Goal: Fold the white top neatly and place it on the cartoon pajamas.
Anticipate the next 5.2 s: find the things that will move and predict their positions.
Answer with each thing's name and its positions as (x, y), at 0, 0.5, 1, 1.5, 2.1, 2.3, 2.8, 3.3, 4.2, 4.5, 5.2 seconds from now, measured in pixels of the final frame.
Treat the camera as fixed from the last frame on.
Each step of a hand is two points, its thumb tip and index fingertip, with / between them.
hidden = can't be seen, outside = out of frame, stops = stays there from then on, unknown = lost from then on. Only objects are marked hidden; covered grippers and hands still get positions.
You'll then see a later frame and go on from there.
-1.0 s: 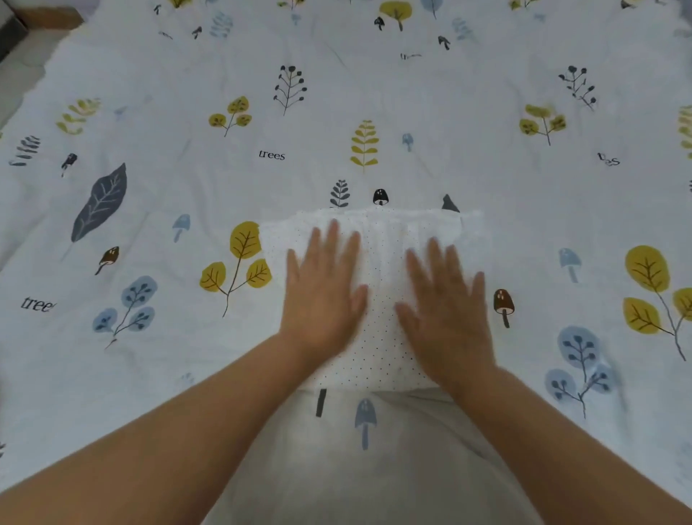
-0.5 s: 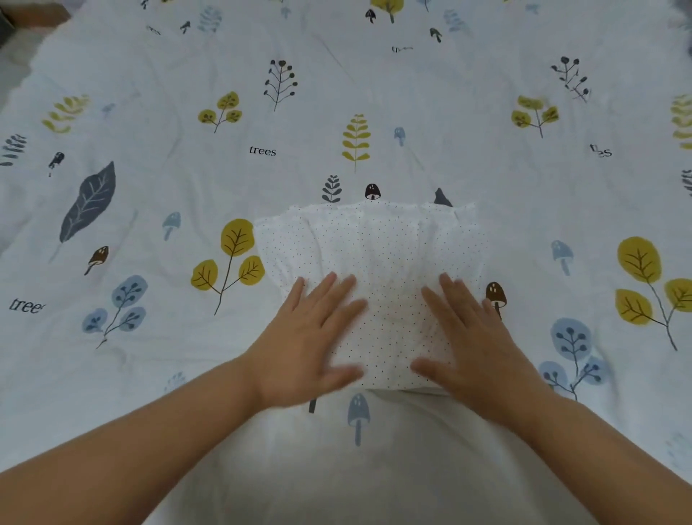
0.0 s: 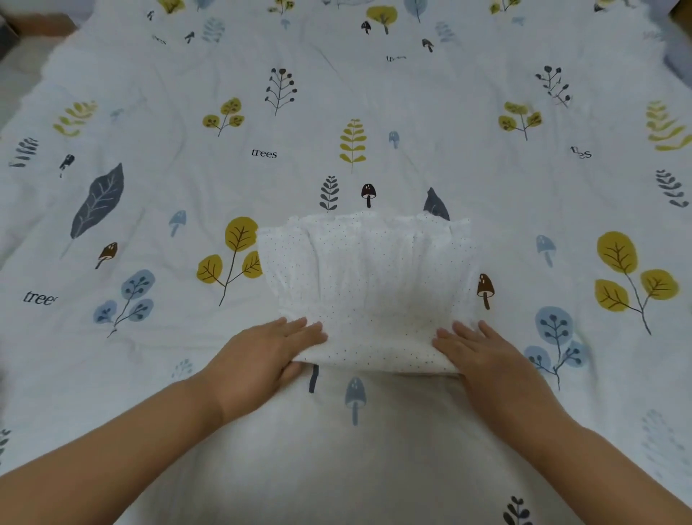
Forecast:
white dotted top: (373, 297) (369, 323) (357, 316) (357, 316) (356, 339) (348, 355) hidden hidden outside outside outside
left hand: (304, 361)/(321, 344) (300, 293)/(296, 301) (362, 309)/(354, 263) (313, 286)/(260, 252) (309, 327)/(294, 300) (284, 341)/(268, 304) unknown
right hand: (479, 400)/(439, 355) (454, 297)/(444, 281) (362, 310)/(377, 268) (412, 292)/(455, 253) (404, 329)/(423, 317) (410, 344)/(430, 332) unknown

